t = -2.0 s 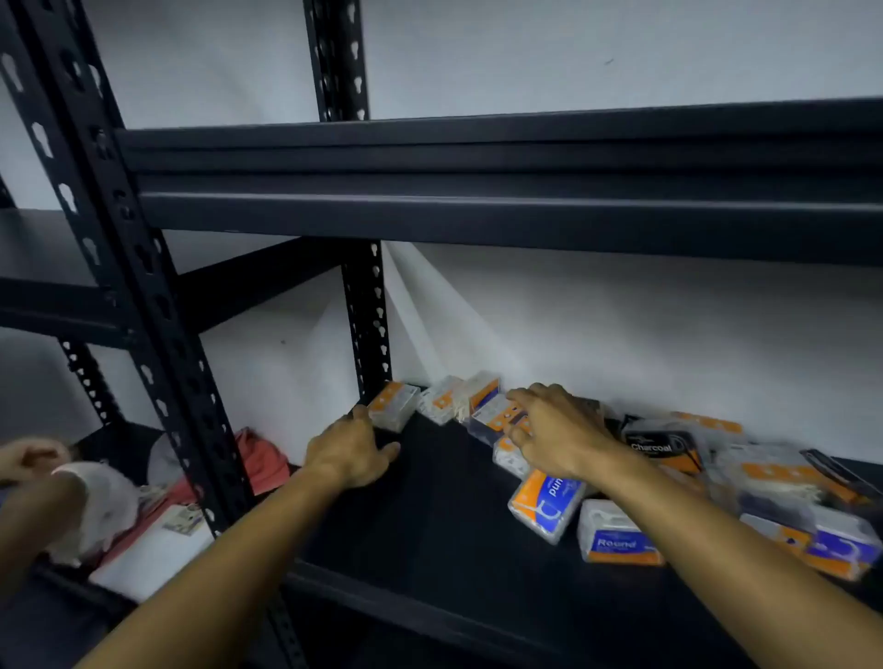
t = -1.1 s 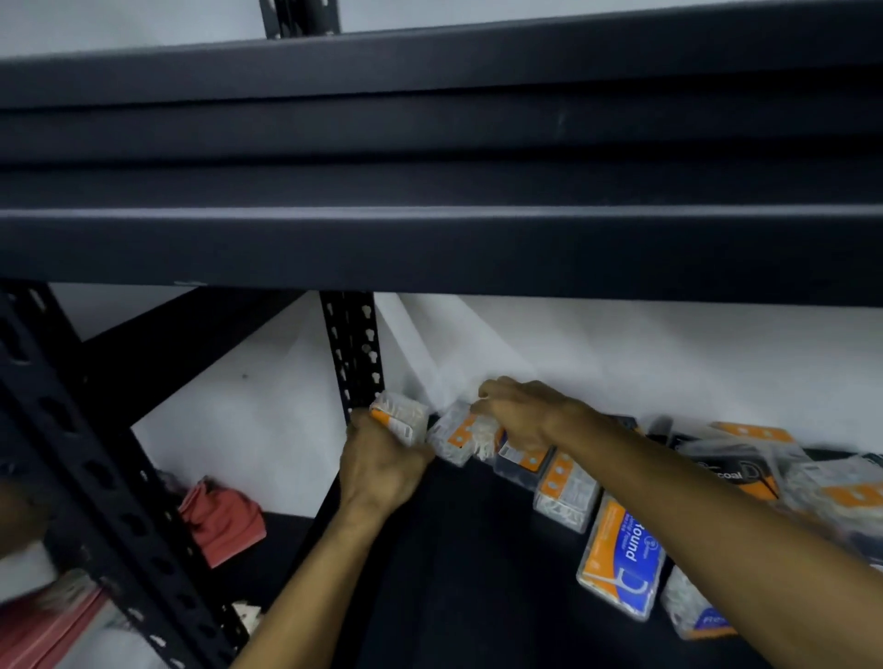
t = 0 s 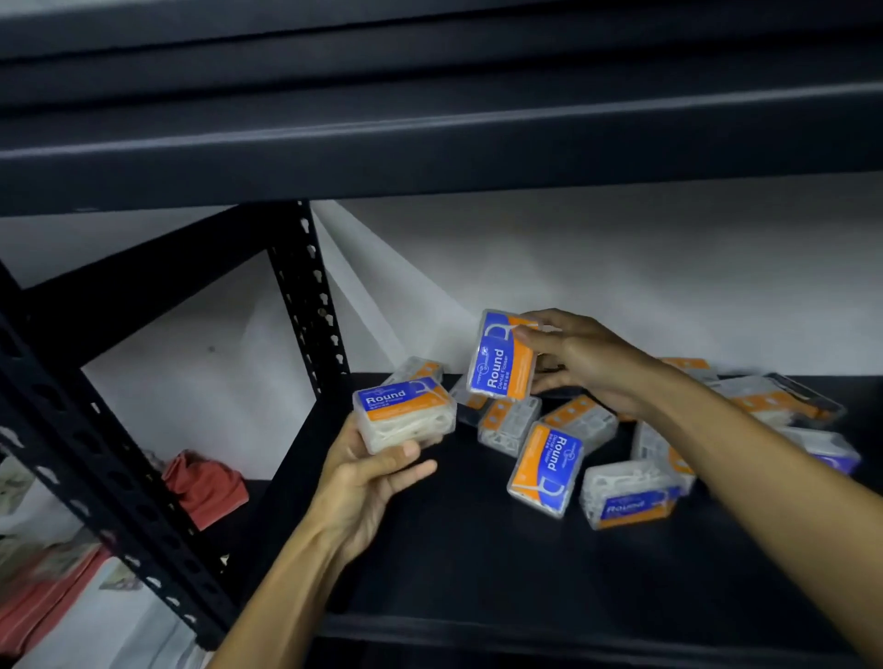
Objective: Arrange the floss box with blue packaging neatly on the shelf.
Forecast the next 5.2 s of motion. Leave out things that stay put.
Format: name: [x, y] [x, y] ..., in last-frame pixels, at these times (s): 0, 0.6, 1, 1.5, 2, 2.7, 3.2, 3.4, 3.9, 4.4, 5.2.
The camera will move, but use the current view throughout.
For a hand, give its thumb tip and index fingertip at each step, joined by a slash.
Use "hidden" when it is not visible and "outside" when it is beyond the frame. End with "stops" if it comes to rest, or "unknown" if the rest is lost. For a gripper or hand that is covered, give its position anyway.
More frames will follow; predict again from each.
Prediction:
blue Round floss box: [404, 414] [469, 474] [545, 551] [552, 548] [559, 547] stops
blue Round floss box: [504, 356] [631, 426] [699, 555] [678, 568] [668, 560] [672, 553] stops
blue Round floss box: [546, 469] [546, 469] [546, 469] [546, 469] [546, 469] [546, 469] [546, 469] [546, 469] [546, 469] [557, 472] [520, 439]
blue Round floss box: [631, 495] [631, 495] [631, 495] [631, 495] [631, 495] [631, 495] [631, 495] [631, 495] [631, 495] [620, 486] [638, 459]
left hand: [420, 458]/[408, 404] [480, 470]/[463, 435] [551, 568]/[554, 517] [544, 577]/[531, 499] [548, 569]/[540, 502] [553, 566]/[550, 503] [559, 573]/[541, 491] [558, 575]/[542, 494] [561, 463]/[522, 401] [547, 505]/[590, 429] [522, 451]/[519, 401]
right hand: [513, 332]/[508, 327] [649, 423]/[620, 416] [712, 577]/[711, 523] [688, 598]/[698, 513] [672, 590]/[687, 508] [676, 590]/[691, 506] [674, 589]/[696, 498] [673, 585]/[693, 497] [708, 541]/[715, 466] [643, 489]/[599, 441] [656, 469]/[617, 427]

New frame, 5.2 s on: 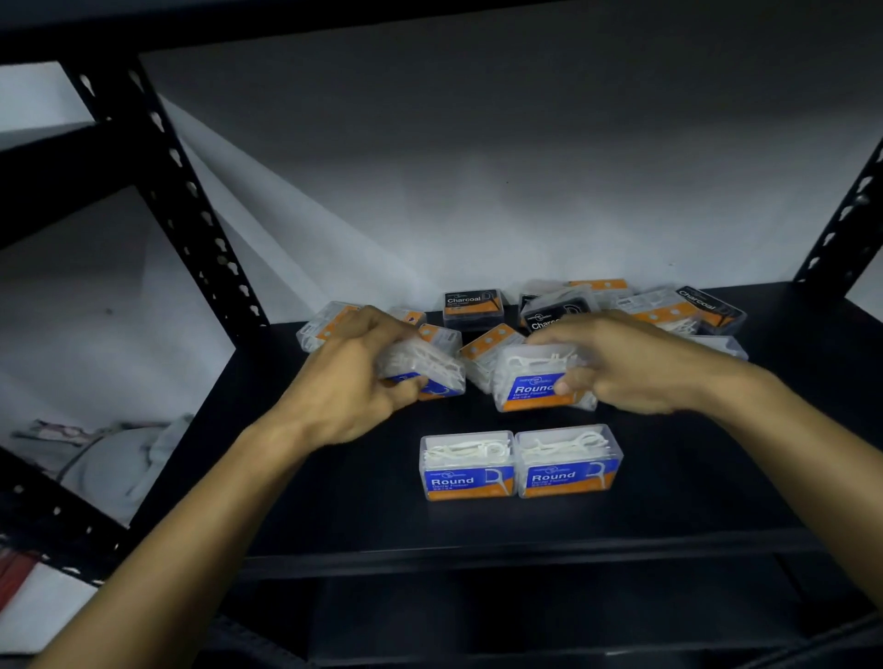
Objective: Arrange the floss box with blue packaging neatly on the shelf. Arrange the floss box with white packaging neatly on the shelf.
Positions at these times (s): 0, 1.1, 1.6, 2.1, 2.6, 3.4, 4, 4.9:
blue Round floss box: [422, 370] [467, 410] stops
blue Round floss box: [541, 378] [553, 401] stops
purple-blue Smooth floss box: [440, 338] [440, 338] [440, 338] [440, 338] [440, 338] [421, 337] [374, 312] [641, 335]
purple-blue Smooth floss box: [487, 353] [487, 353] [487, 353] [487, 353] [487, 353] [478, 355] [498, 295] [788, 291]
left hand: [422, 380]/[419, 332] [442, 427]/[435, 398] [438, 427]/[435, 396] [437, 427]/[433, 398] [410, 344]/[391, 349] [439, 370]/[411, 367] [388, 333]/[357, 297] [610, 343]/[607, 303]
right hand: [551, 384]/[514, 347] [562, 407]/[528, 377] [557, 414]/[524, 385] [557, 411]/[523, 373] [540, 375]/[516, 340] [460, 372]/[485, 336] [520, 276]/[492, 287] [763, 283]/[746, 281]

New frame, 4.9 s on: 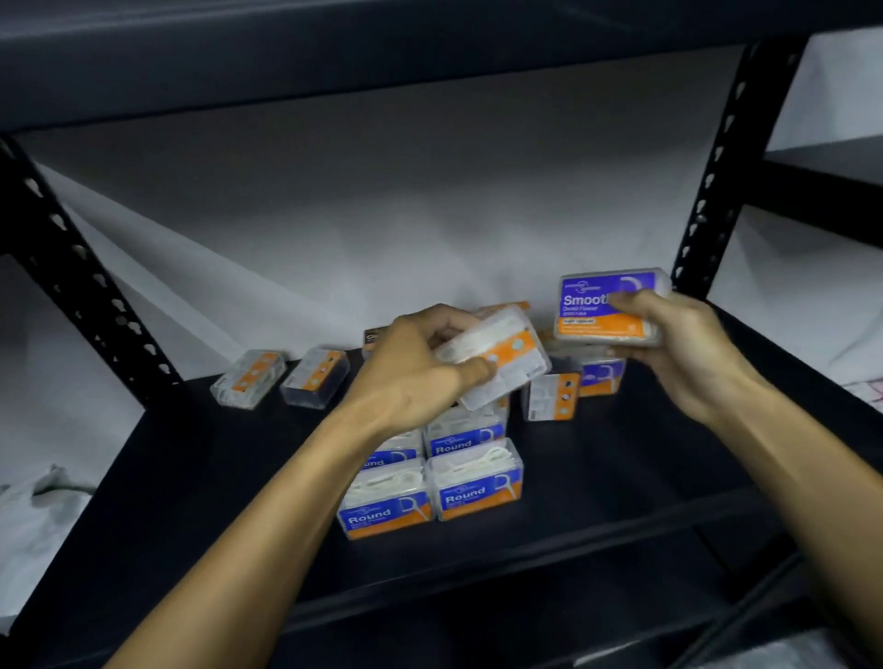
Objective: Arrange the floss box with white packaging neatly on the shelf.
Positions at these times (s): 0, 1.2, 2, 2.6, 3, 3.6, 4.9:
purple-blue Smooth floss box: [495, 357] [606, 425] [617, 433] [613, 435] [609, 437] [602, 441] [602, 441]
purple-blue Smooth floss box: [611, 306] [671, 417] [661, 423] [666, 424] [663, 425] [669, 423] [674, 424]
black Charcoal floss box: [550, 395] [550, 395] [550, 395] [550, 395] [550, 395] [553, 383] [486, 320]
left hand: [492, 364]/[487, 329] [646, 443]/[586, 395] [615, 434]/[604, 386] [602, 439]/[589, 390] [604, 438]/[587, 392] [596, 370]/[555, 335] [504, 287]/[506, 294]
right hand: [608, 299]/[598, 298] [685, 430]/[667, 359] [679, 423]/[650, 375] [682, 423]/[656, 377] [684, 423]/[654, 379] [679, 414]/[642, 365] [606, 373]/[582, 353]

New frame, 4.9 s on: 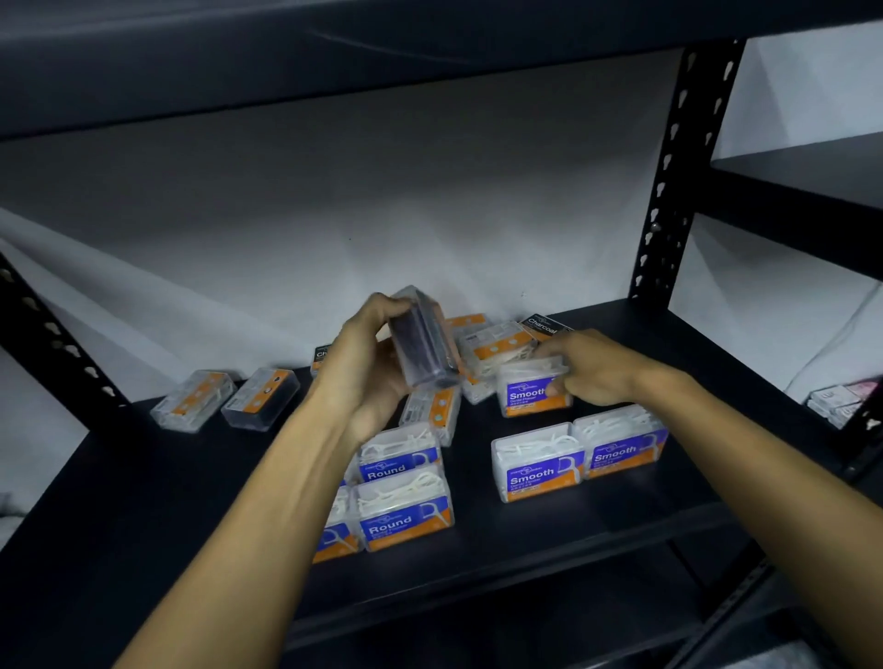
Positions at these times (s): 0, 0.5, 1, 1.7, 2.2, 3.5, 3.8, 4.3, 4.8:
black Charcoal floss box: [424, 338] [404, 357] [356, 353] [300, 364] [190, 437] [206, 536] [205, 546] [191, 553] [191, 553]
purple-blue Smooth floss box: [534, 386] [536, 370] [516, 406] [523, 413] [541, 405] stops
left hand: [420, 308]/[432, 314] [376, 319]/[433, 339] [319, 324]/[359, 325] [264, 343]/[305, 341] [175, 442]/[190, 395] [185, 535]/[222, 476] [184, 546]/[221, 484] [186, 518]/[200, 452] [182, 405]/[144, 396]
right hand: [548, 390]/[525, 369] [544, 374]/[530, 345] [522, 407]/[506, 376] [513, 404]/[499, 363] [279, 488]/[273, 452] [251, 516]/[244, 467] [251, 514]/[241, 467] [249, 503]/[242, 456] [241, 416]/[232, 394]

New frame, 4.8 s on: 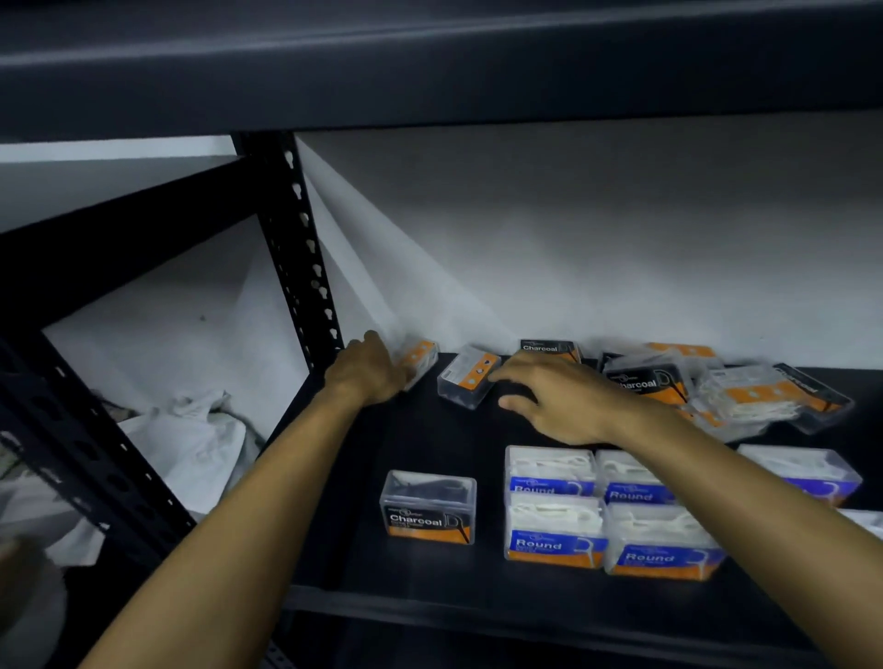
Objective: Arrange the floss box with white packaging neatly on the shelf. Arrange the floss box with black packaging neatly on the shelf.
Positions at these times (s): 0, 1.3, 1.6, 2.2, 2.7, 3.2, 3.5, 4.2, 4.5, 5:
purple-blue Smooth floss box: [415, 361] [348, 353] [326, 371] [261, 380] [253, 391] [256, 391] [255, 384] [522, 351] [714, 351] outside
black Charcoal floss box: [469, 375] [453, 374] [454, 364] [374, 423] [366, 480] [368, 484] [367, 485] [317, 474] stops
left hand: [415, 367]/[376, 348] [330, 337]/[362, 346] [306, 355]/[339, 366] [239, 369]/[268, 377] [233, 378]/[257, 387] [235, 379]/[260, 387] [233, 375]/[258, 381] [492, 323]/[521, 345] [703, 330]/[706, 345] outside
right hand: [497, 397]/[482, 372] [446, 374]/[431, 352] [454, 333]/[430, 356] [346, 445]/[335, 409] [324, 509]/[333, 452] [325, 518]/[324, 463] [323, 512]/[328, 441] [672, 434]/[659, 409] outside outside

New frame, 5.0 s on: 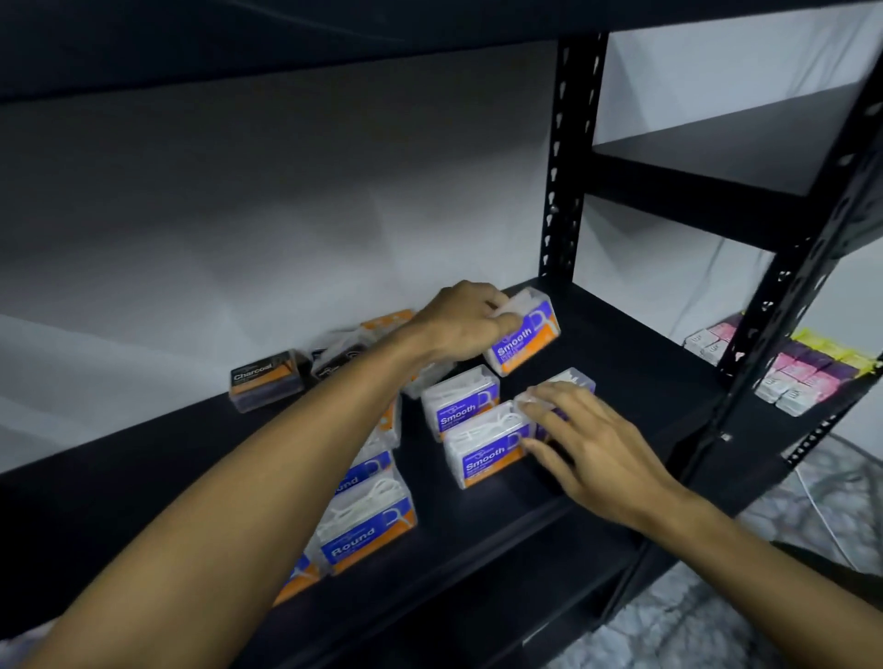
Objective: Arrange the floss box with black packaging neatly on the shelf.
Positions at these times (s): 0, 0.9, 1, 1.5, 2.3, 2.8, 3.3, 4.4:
purple-blue Smooth floss box: [520, 331] [534, 370] [533, 370] [520, 375] stops
black Charcoal floss box: [339, 356] [339, 356] [339, 356] [347, 357] [360, 359] [333, 333] [214, 366] outside
blue Round floss box: [430, 339] [430, 339] [430, 339] [430, 339] [415, 342] [427, 290] [348, 317] [228, 439]
left hand: [520, 317]/[510, 305] [542, 368]/[530, 356] [543, 368]/[529, 355] [434, 303]/[447, 307] [346, 366]/[346, 325] [324, 328]/[316, 306] [173, 345]/[224, 358] outside
right hand: [527, 439]/[525, 403] [532, 435]/[524, 401] [531, 437]/[525, 402] [513, 392]/[499, 366] [433, 365]/[387, 328] [434, 262]/[413, 278] [324, 304]/[320, 319] [213, 454]/[202, 432]

